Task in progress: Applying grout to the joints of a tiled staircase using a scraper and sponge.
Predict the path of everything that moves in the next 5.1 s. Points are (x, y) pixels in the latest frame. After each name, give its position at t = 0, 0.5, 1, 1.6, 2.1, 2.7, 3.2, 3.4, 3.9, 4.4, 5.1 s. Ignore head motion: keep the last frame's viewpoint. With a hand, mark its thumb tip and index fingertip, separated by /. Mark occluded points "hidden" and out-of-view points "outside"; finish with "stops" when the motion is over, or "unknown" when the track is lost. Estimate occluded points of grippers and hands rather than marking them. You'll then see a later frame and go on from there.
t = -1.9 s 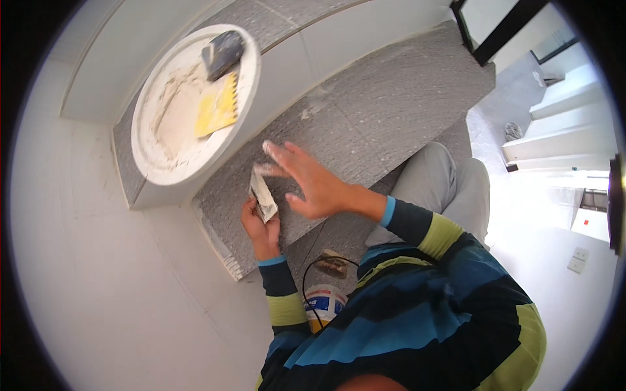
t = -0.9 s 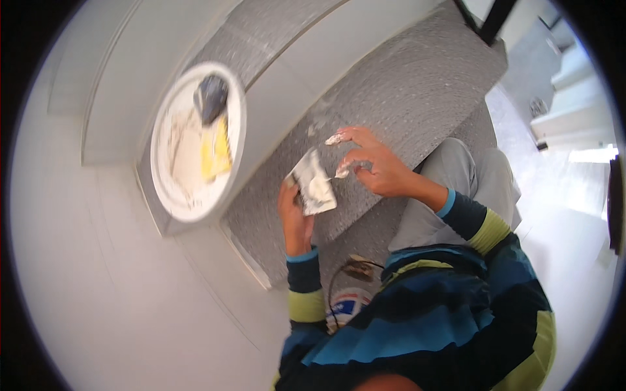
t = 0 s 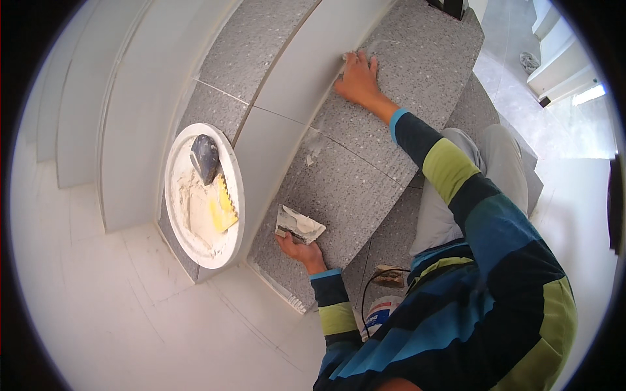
metal scraper with wooden grip: (298, 225) (299, 219) (326, 192) (303, 198) (305, 205) (311, 201) (312, 199) (309, 201) (328, 178) (379, 144) (400, 137)
left hand: (288, 231)/(278, 217) (289, 224)/(290, 211) (311, 192)/(316, 175) (293, 199)/(289, 184) (293, 205)/(284, 193) (296, 205)/(288, 193) (297, 204)/(288, 191) (295, 203)/(290, 193) (315, 182)/(316, 166) (355, 146)/(359, 132) (372, 129)/(379, 119)
right hand: (340, 77)/(350, 52) (325, 195)/(298, 168) (375, 184)/(339, 177) (387, 46)/(385, 35) outside (395, 1)/outside (395, 2)/outside (385, 15)/outside (374, 143)/(342, 112) (430, 150)/(398, 109) (444, 116)/(415, 73)

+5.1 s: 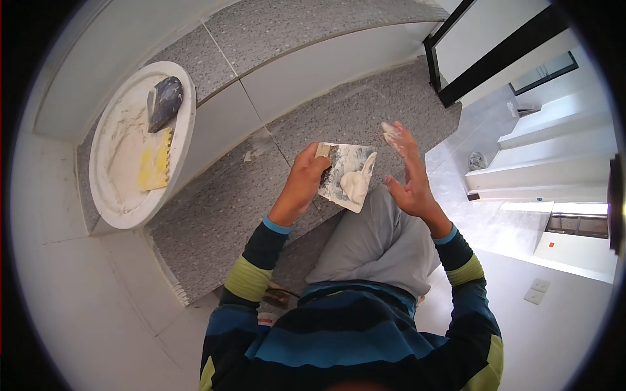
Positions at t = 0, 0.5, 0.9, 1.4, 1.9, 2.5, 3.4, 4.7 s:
metal scraper with wooden grip: (346, 175) (351, 158) (316, 143) (320, 146) (320, 146) (321, 144) (332, 139) (325, 137)
left hand: (326, 157)/(336, 152) (335, 141)/(344, 140) (306, 125)/(316, 118) (308, 129)/(315, 126) (308, 130)/(315, 127) (308, 127)/(319, 123) (318, 125)/(330, 120) (309, 125)/(320, 117)
right hand: (394, 176)/(393, 132) (392, 172)/(392, 131) (394, 88)/(404, 74) (415, 64)/(422, 62) (412, 66)/(419, 66) (406, 76)/(413, 68) (378, 151)/(361, 132) (417, 67)/(421, 67)

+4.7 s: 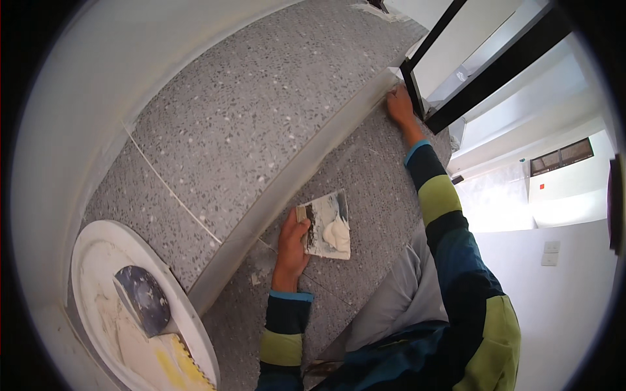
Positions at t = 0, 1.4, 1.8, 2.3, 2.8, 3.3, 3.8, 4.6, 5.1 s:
metal scraper with wooden grip: (327, 225) (324, 229) (326, 230) (319, 225) (298, 219) (335, 295) (322, 325) outside (264, 378)
white bucket lid with grout: (142, 313) (142, 313) (142, 313) (142, 313) (142, 313) (142, 313) (142, 313) (130, 331) (141, 333)
dark blue scraper: (143, 299) (143, 299) (143, 299) (143, 299) (143, 299) (143, 299) (143, 299) (143, 299) (143, 282)
yellow notched spreader: (181, 364) (181, 364) (181, 364) (181, 364) (181, 364) (181, 364) (181, 364) (181, 364) (177, 344)
left hand: (305, 218)/(311, 200) (304, 220)/(310, 203) (304, 221)/(309, 205) (302, 218)/(309, 201) (290, 217)/(297, 196) (327, 292)/(337, 277) (300, 335)/(303, 317) outside (255, 389)/(241, 374)
right hand: (388, 93)/(391, 89) (384, 86)/(386, 83) (387, 82)/(391, 78) (373, 105)/(375, 97) (374, 249)/(386, 200) (399, 309)/(394, 301) (392, 343)/(384, 341) (186, 361)/(179, 346) (184, 340)/(178, 324)

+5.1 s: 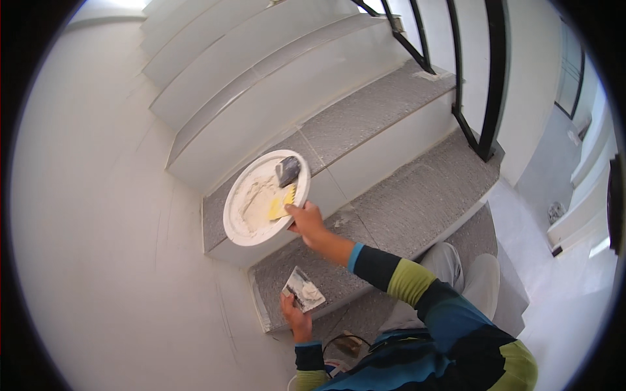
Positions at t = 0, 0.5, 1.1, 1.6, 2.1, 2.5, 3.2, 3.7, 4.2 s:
metal scraper with wooden grip: (303, 290) (313, 273) (318, 272) (316, 275) (315, 275) (318, 270) (283, 276) (277, 285) (281, 284)
white bucket lid with grout: (266, 197) (245, 148) (242, 90) (231, 101) stops
dark blue scraper: (288, 171) (278, 100) (274, 76) (273, 64) (307, 117) (342, 179) (352, 208) (314, 194) (347, 182)
yellow notched spreader: (282, 203) (262, 140) (245, 86) (237, 96) stops
left hand: (291, 292)/(291, 279) (301, 275)/(302, 269) (305, 276)/(306, 271) (304, 278)/(305, 276) (304, 277)/(304, 274) (306, 270)/(308, 266) (272, 279)/(273, 272) (268, 287)/(267, 281) (269, 287)/(269, 282)
right hand: (287, 203)/(287, 203) (290, 124)/(288, 121) (261, 73)/(268, 75) (263, 58)/(278, 49) (257, 44)/(265, 39) (343, 183)/(338, 168) (356, 218)/(354, 207) (317, 199)/(324, 186) (336, 190)/(342, 184)

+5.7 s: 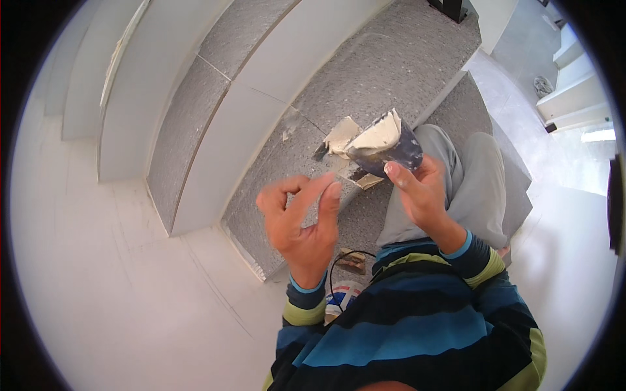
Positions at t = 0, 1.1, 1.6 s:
metal scraper with wooden grip: (347, 154) (359, 150) (360, 152)
dark blue scraper: (386, 147) (398, 141) (399, 137)
left hand: (334, 183)/(319, 174) (296, 146)/(298, 139) (184, 150)/(192, 120)
right hand: (394, 162)/(385, 151) (402, 156)/(396, 142) (407, 148)/(401, 132)

